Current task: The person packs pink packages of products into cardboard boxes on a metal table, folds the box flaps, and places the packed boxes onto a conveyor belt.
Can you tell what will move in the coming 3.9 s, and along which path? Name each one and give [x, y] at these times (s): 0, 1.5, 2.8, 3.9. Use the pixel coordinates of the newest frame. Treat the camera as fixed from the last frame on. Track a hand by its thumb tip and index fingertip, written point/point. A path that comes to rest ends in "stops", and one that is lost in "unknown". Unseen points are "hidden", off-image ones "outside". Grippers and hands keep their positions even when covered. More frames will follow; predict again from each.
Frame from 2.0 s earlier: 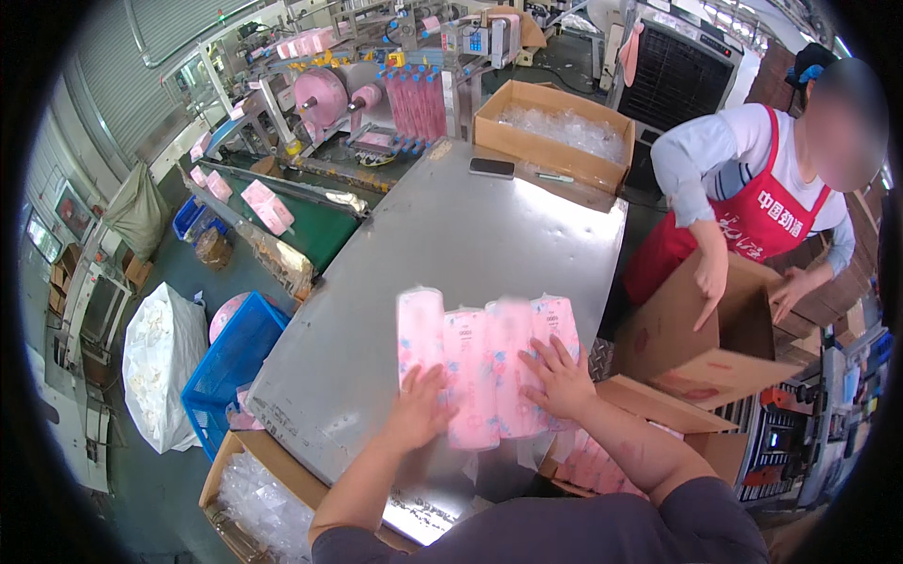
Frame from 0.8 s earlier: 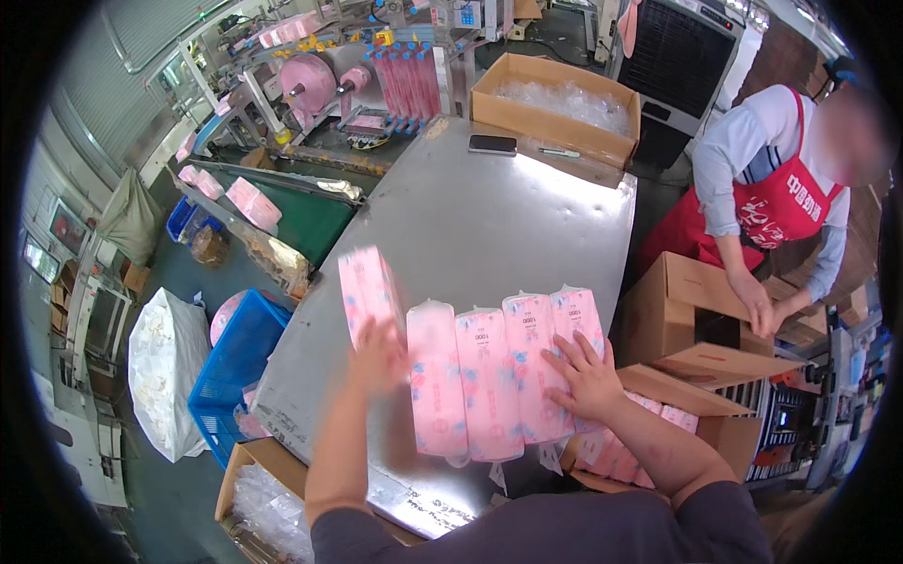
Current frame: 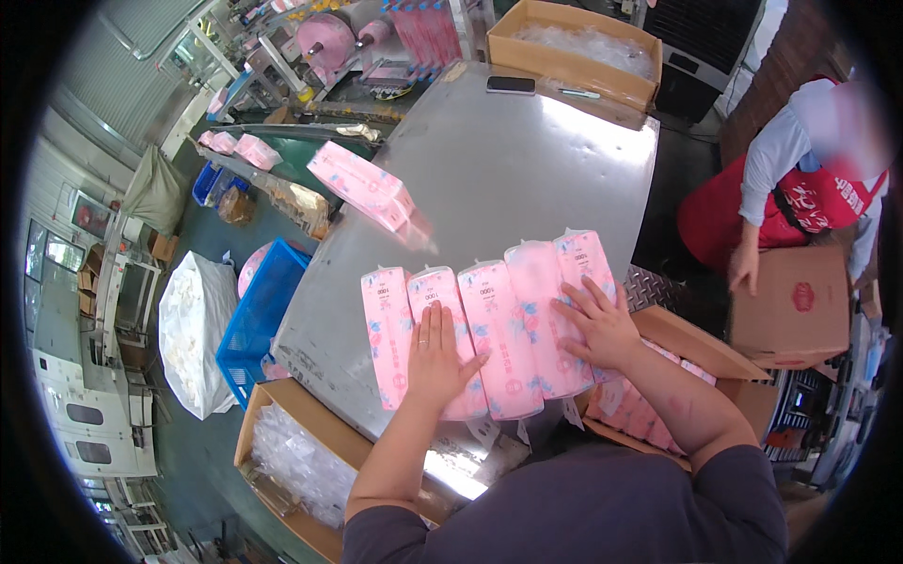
row of four pink packages: [515, 327] [679, 408] [696, 409] hidden
pink package: [389, 336] [628, 375] [681, 393] hidden
brown cardboard box: [677, 388] [677, 388] [727, 414] [765, 401]
left hand: [484, 354]/[445, 311] [628, 370]/[614, 352] [657, 451]/[669, 404] [671, 394]/[659, 379]

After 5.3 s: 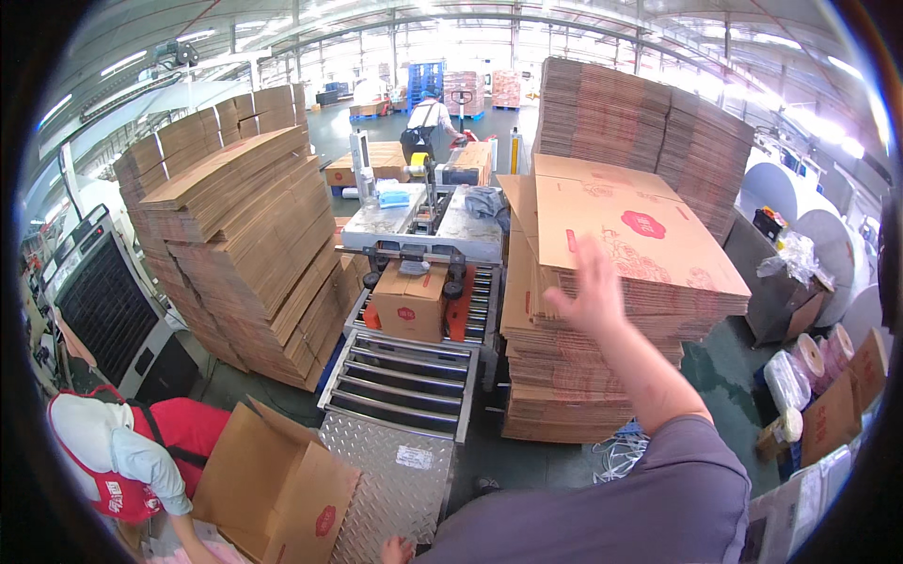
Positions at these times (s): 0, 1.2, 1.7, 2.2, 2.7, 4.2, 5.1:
brown cardboard box with red logo: [632, 226] [364, 520] [338, 519] [368, 484] [360, 509] [402, 494] [363, 528]
left hand: [408, 531]/[397, 524] [360, 557]/[342, 563] outside [421, 531]/[396, 525] [351, 560]/outside outside unknown
right hand: [557, 297]/[570, 263] [401, 443]/[372, 437] [386, 430]/[393, 418] [389, 457]/[375, 462] [358, 431]/[334, 419] [428, 383]/[436, 389] [421, 437]/[396, 417]

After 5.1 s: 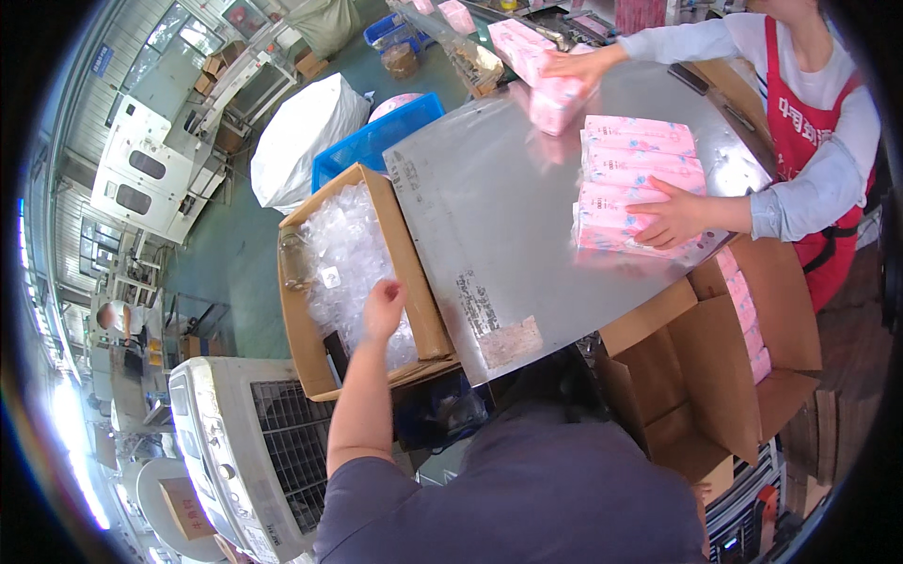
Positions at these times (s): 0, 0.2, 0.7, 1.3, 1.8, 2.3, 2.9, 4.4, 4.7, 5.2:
clear plastic hooks: hidden hidden hidden [389, 342] [382, 344] [381, 346] [521, 331] hidden hidden hidden
pink package: hidden hidden hidden [523, 84] [523, 84] [523, 84] [523, 84] [638, 110] [637, 119] [648, 119]
pink package: hidden hidden hidden hidden [507, 48] [507, 48] [507, 48] [507, 48] [552, 135] [616, 198]
pink package: hidden hidden hidden hidden hidden hidden hidden [522, 17] [522, 17] [538, 53]
left hand: [413, 300]/[407, 291] [410, 355]/[410, 339] [418, 355]/[416, 336] [396, 345]/[387, 342] [389, 338]/[383, 335] [384, 335]/[379, 335] [487, 313]/[513, 299] [620, 203]/[620, 184] [568, 169]/[546, 128] [590, 91]/[581, 68]
right hand: [684, 482]/[712, 475] [686, 483]/[713, 474] [686, 482]/[712, 473] [685, 482]/[710, 473] [685, 482]/[708, 473] [684, 482]/[706, 473] [668, 475]/[693, 471] [625, 196]/[647, 167] [623, 189]/[645, 157] [624, 194]/[651, 173]

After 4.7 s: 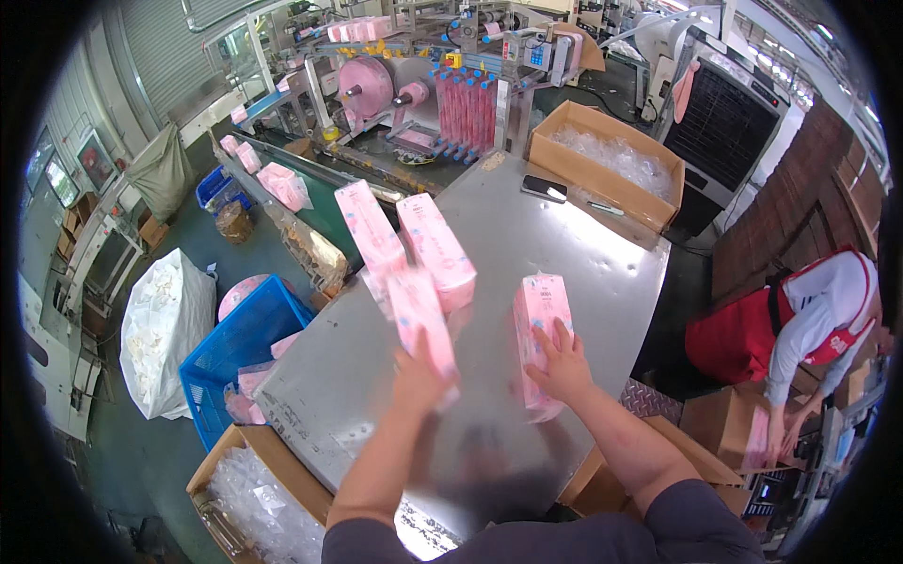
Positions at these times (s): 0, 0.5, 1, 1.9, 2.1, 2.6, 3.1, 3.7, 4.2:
pink package: [545, 338] [549, 320] [579, 296] [596, 398] [606, 400] [778, 523] [663, 512] [659, 496] hidden
pink package: [422, 327] [522, 385] [552, 339] [550, 424] [552, 426] [735, 533] [637, 506] [636, 486] hidden
pink package: [436, 250] [442, 246] [503, 340] [507, 434] [517, 440] [710, 527] [638, 497] [643, 481] hidden
pink package: [370, 233] [389, 257] [451, 309] [459, 428] [477, 437] [686, 507] [622, 484] [624, 472] hidden
pink package: [284, 186] [284, 186] [284, 186] [420, 425] [438, 437] [694, 496] [609, 472] [605, 466] hidden
pink package: hidden hidden [370, 261] [370, 261] [370, 261] [370, 261] [370, 261] [370, 261] [564, 361]
left hand: [459, 375]/[417, 333] [452, 269]/[433, 238] [492, 322]/[474, 281] [403, 421]/[419, 419] [415, 414]/[432, 412] [600, 431]/[605, 441] [558, 504]/[590, 476] [626, 448]/[627, 421] [573, 353]/[558, 320]
right hand: [525, 371]/[536, 327] [530, 381]/[548, 341] [553, 331]/[574, 298] [613, 391]/[588, 397] [614, 390]/[588, 397] [795, 463]/[767, 472] [636, 522]/[649, 500] [618, 524]/[617, 510] [580, 407]/[596, 367]

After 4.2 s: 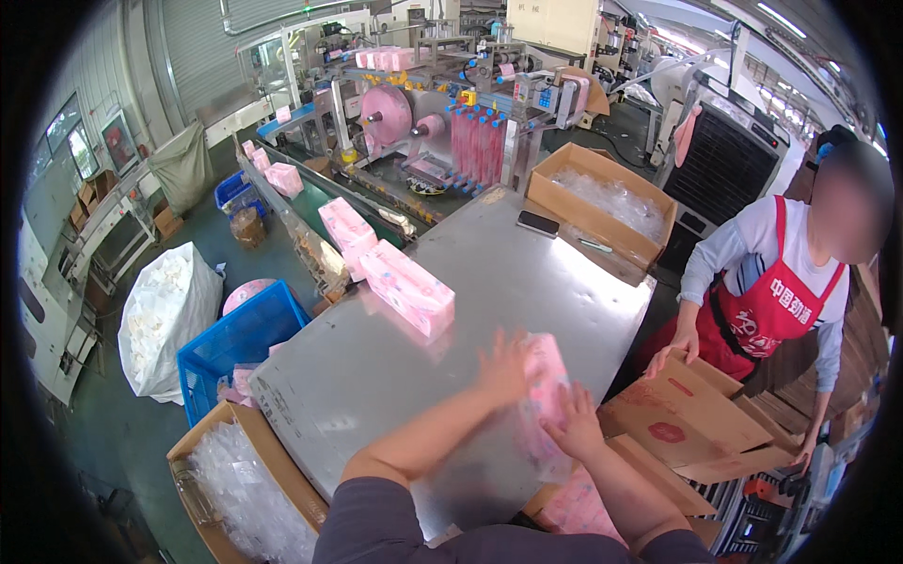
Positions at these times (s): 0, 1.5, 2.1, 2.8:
pink package: [543, 388] [567, 367] [582, 398] [569, 401]
pink package: [408, 286] [494, 352] [501, 372] [518, 373]
pink package: [284, 179] [364, 258] [434, 382] [433, 387]
pink package: hidden [285, 194] [285, 194] [387, 317]
left hand: [542, 371]/[531, 341] [419, 255]/[401, 246] [459, 407]/[457, 367] [406, 366]/[402, 331]
right hand: [546, 423]/[564, 386] [522, 377]/[533, 349] [535, 411]/[547, 381] [530, 408]/[542, 378]

